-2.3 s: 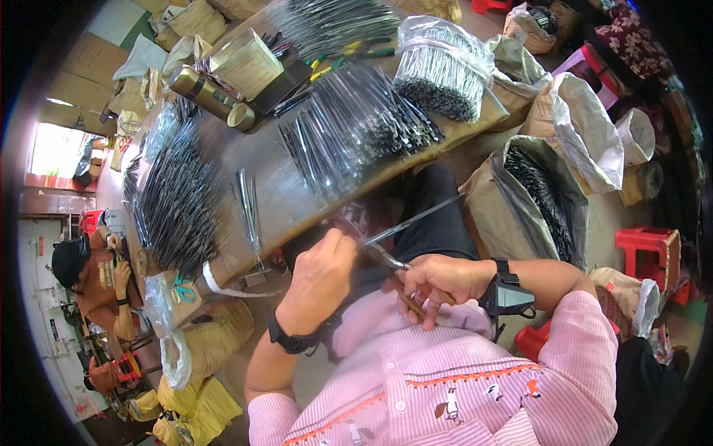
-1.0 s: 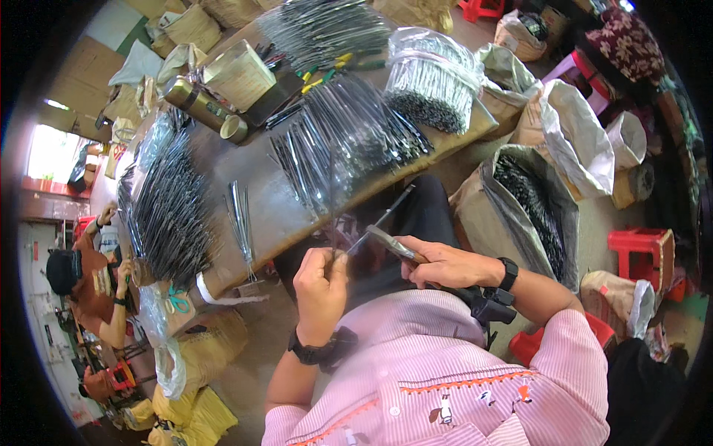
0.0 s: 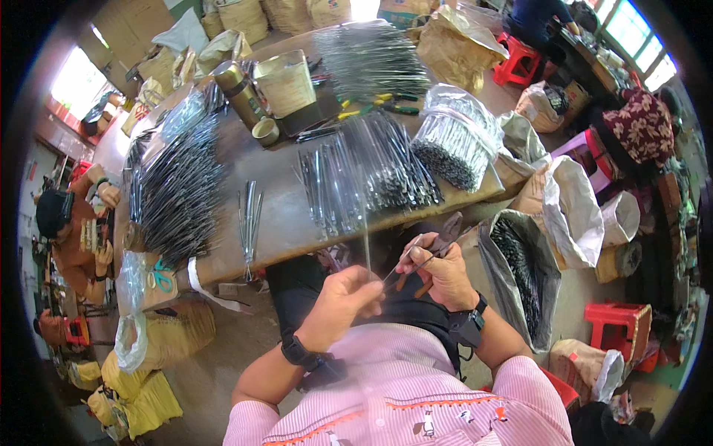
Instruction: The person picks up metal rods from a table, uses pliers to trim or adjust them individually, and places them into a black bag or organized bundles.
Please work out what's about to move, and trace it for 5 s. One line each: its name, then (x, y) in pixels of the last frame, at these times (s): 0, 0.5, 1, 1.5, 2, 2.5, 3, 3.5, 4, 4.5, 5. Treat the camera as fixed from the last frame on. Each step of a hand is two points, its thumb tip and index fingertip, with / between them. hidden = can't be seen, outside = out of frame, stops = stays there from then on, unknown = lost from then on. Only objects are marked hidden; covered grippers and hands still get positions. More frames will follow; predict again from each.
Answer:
brown-handled pliers: (437, 248) (448, 224) (468, 220) (470, 220) (490, 251) (483, 250) (474, 252) (461, 240) (468, 218) (457, 226) (418, 235)
hinged metal rib: (367, 236) (408, 228) (387, 197) (404, 182) (324, 116) (334, 123) (318, 125) stops
thin hooked metal wire: (403, 260) (434, 269) (425, 235) (456, 196) (472, 230) (460, 232) (450, 245) (425, 241) (406, 233) (382, 245) (372, 255)
hinged metal rib: hidden hidden hidden hidden hidden hidden hidden (312, 190) (308, 212) (288, 225) (303, 224)
left hand: (378, 278)/(376, 284) (389, 285)/(401, 276) (382, 268)/(389, 250) (334, 193)/(344, 184) (292, 127)/(293, 124) (304, 128)/(303, 126) (292, 195)/(289, 203) (316, 204)/(311, 206) (315, 259)/(318, 245) (334, 276)/(327, 267) (340, 285)/(335, 273)
right hand: (415, 247)/(408, 248) (436, 211)/(433, 213) (458, 202)/(455, 201) (478, 198)/(476, 198) (494, 234)/(491, 235) (484, 233)/(482, 235) (474, 235)/(473, 237) (456, 223)/(456, 223) (459, 202)/(460, 199) (436, 213)/(438, 205) (392, 236)/(394, 230)

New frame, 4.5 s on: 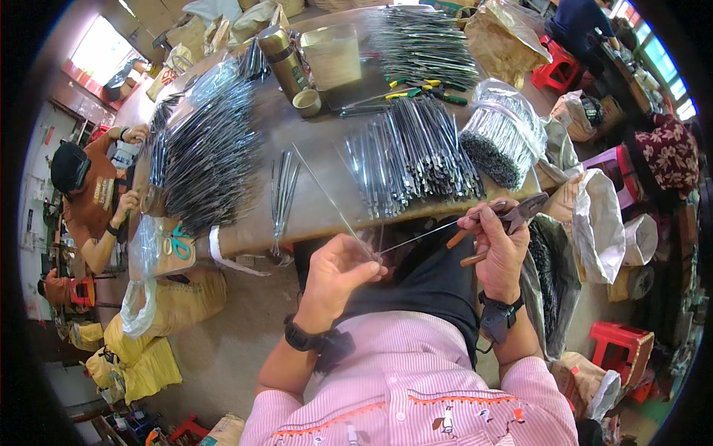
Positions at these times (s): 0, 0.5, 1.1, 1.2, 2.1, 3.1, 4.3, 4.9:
brown-handled pliers: (506, 224) (466, 228) (447, 231) (442, 233) (435, 238) (420, 261) (444, 229) (476, 223)
thin hooked metal wire: (429, 233) (418, 241) (408, 243) (407, 244) (411, 225) (417, 233) (281, 202) (285, 192)
hinged metal rib: (332, 201) (348, 201) (377, 224) (378, 225) (371, 243) (429, 296) (279, 195) (284, 187)
left hand: (375, 260)/(369, 249) (379, 269)/(376, 256) (392, 288)/(393, 266) (392, 289)/(394, 269) (390, 254)/(388, 252) (385, 255)/(393, 242) (276, 207)/(271, 207) (355, 181)/(354, 186)
right hand: (488, 208)/(489, 200) (441, 225)/(442, 219) (427, 222)/(425, 208) (424, 227)/(421, 212) (418, 235)/(408, 241) (432, 280)/(415, 239) (440, 254)/(423, 226) (483, 228)/(462, 223)

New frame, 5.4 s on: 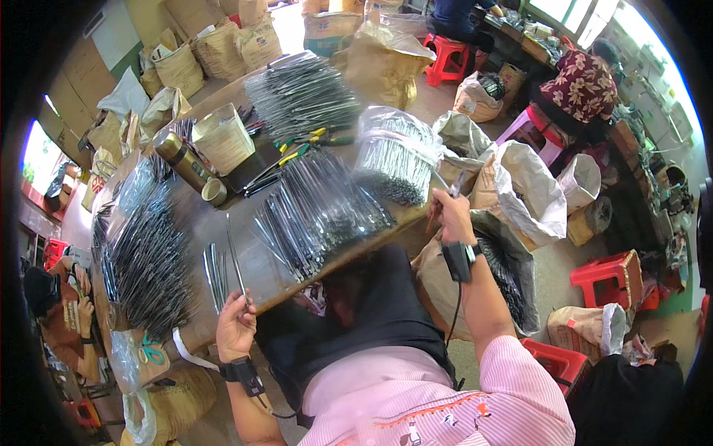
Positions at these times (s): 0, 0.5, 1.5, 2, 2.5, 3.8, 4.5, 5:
brown-handled pliers: (449, 197) (452, 189) (448, 190) (445, 206) (394, 262) (373, 276) (369, 267) (360, 278)
hinged metal rib: (236, 261) (246, 277) (254, 285) (256, 286) (322, 270) (271, 292) (296, 312) (311, 296)
thin hooked metal wire: hidden hidden (435, 181) (434, 202) (375, 265) (349, 286) (337, 295) (339, 296)
left hand: (241, 296)/(241, 288) (249, 305)/(249, 296) (258, 316)/(261, 307) (268, 322)/(268, 310) (326, 328)/(324, 311) (319, 328)/(311, 318) (320, 333)/(315, 322) (337, 339)/(335, 322)
right hand: (435, 188)/(435, 193) (434, 184)/(436, 185) (440, 170)/(437, 171) (436, 192)/(432, 192) (374, 262)/(376, 259) (345, 290)/(349, 286) (342, 278)/(339, 267) (339, 289)/(337, 284)

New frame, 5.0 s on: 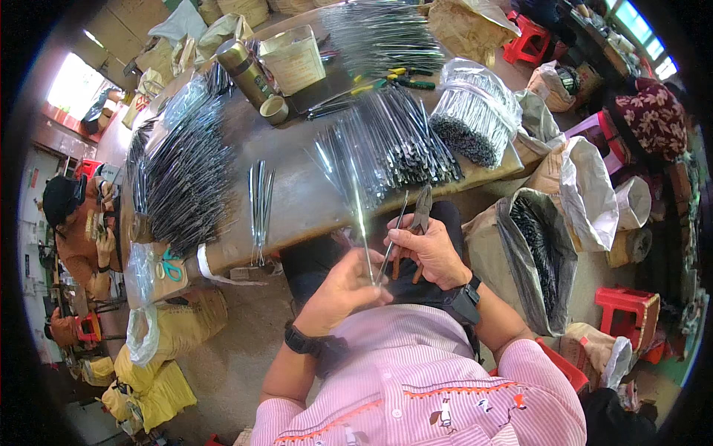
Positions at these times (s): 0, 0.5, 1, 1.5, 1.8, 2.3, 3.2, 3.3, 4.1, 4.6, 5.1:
brown-handled pliers: (418, 225) (422, 232) (431, 238) (406, 253) (409, 253) (409, 241) (447, 215) (449, 215) (501, 210) (513, 157) (517, 178)
hinged metal rib: (363, 232) (349, 248) (405, 286) (407, 284) (407, 278) (382, 229) (281, 204) stops
thin hooked metal wire: (392, 239) (393, 232) (398, 227) (397, 223) (394, 224) (393, 215) (279, 210) (279, 210) hidden hidden hidden
hinged metal rib: hidden hidden hidden hidden hidden hidden hidden hidden (283, 182) (313, 196) (312, 192)
left hand: (381, 284)/(383, 266) (377, 262)/(375, 257) (375, 255)/(378, 245) (371, 253)/(375, 241) (372, 254)/(376, 242) (374, 272)/(347, 235) (313, 214)/(299, 206) (338, 199)/(327, 195) (280, 219)/(288, 212) (301, 223)/(314, 217) (303, 219)/(315, 217)
right hand: (394, 232)/(392, 226) (403, 230)/(394, 234) (432, 264)/(408, 252) (419, 275)/(402, 237) (422, 264)/(407, 243) (421, 257)/(412, 244) (451, 236)/(428, 222) (455, 233)/(435, 221) (511, 202)/(500, 188) (502, 150)/(500, 156) (512, 162)/(507, 164)

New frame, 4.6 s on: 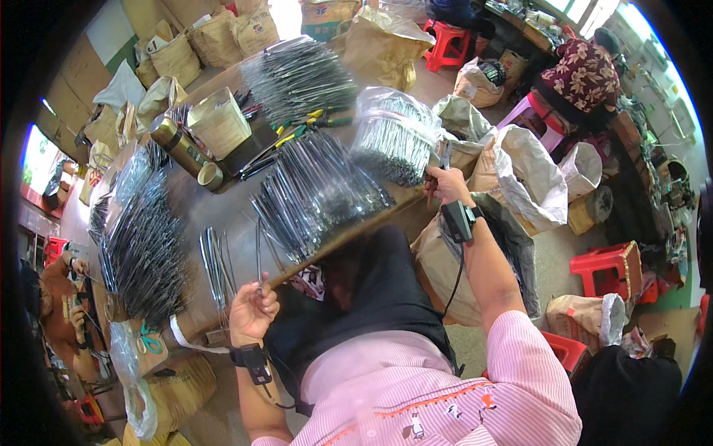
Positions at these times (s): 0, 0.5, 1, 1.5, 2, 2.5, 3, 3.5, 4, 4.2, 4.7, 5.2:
brown-handled pliers: (440, 167) (448, 187) (443, 181) (436, 208) (372, 251) (367, 261) (349, 269) (341, 255) (326, 256) (319, 258) (320, 261) (378, 263)
hinged metal rib: (258, 254) (258, 250) (264, 254) (287, 242) (296, 257) (286, 269) (264, 273) (281, 266) (284, 257) (280, 292) (283, 303) (354, 312)
thin hooked metal wire: hidden (434, 170) (432, 168) (420, 189) (364, 243) (362, 255) (352, 257) (319, 289) (318, 295) (313, 293) (312, 288) (329, 261)
left hand: (253, 282)/(264, 273) (255, 277)/(266, 272) (263, 289)/(272, 276) (300, 295)/(305, 282) (318, 305)/(316, 289) (324, 311)/(317, 295) (320, 304)/(315, 294) (319, 312)/(313, 305) (301, 298)/(312, 299) (271, 288)/(300, 306) (306, 297)/(306, 291) (317, 296)/(313, 285)
right hand: (428, 164)/(428, 170) (440, 173)/(436, 177) (435, 168)/(431, 167) (428, 200)/(422, 201) (349, 259)/(352, 254) (341, 275)/(345, 265) (327, 289)/(329, 283) (325, 260)/(321, 251) (313, 271)/(316, 269) (307, 276)/(309, 273) (307, 278)/(309, 276) (380, 260)/(361, 263)

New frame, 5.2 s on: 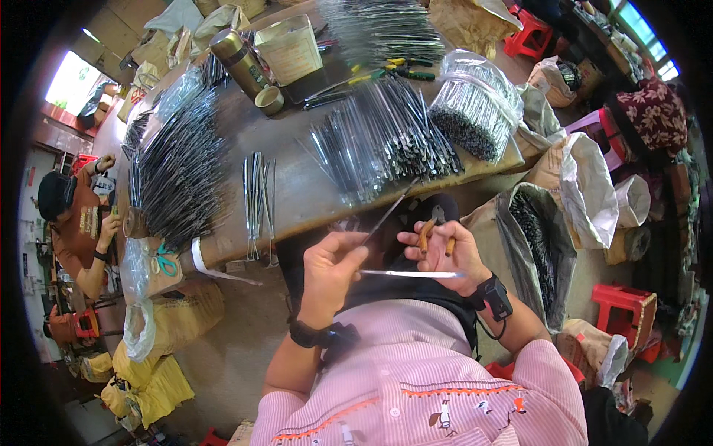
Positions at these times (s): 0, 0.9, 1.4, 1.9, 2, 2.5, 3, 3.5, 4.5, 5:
brown-handled pliers: (437, 227) (411, 244) (396, 235) (396, 211) (394, 217) hidden hidden hidden hidden hidden
hinged metal rib: (408, 273) (427, 279) (384, 217) (258, 191) (260, 188) (280, 193) hidden hidden hidden hidden
thin hooked metal wire: (389, 212) (402, 213) (383, 208) (260, 193) (262, 190) hidden hidden hidden hidden hidden
left hand: (365, 246)/(365, 234) (373, 248)/(379, 230) (353, 250)/(345, 228) (255, 217)/(246, 209) (261, 214)/(248, 204) (376, 245)/(378, 232) (441, 252)/(430, 255) (429, 258)/(430, 262) (459, 236)/(463, 235) (449, 299)/(456, 297)
right hand: (439, 225)/(419, 223) (422, 253)/(411, 231) (408, 250)/(398, 232) (401, 238)/(390, 219) (397, 237)/(390, 216) (377, 252)/(378, 237) (365, 273)/(357, 263) (356, 275)/(346, 268) (366, 266)/(357, 266) (385, 267)/(387, 269)

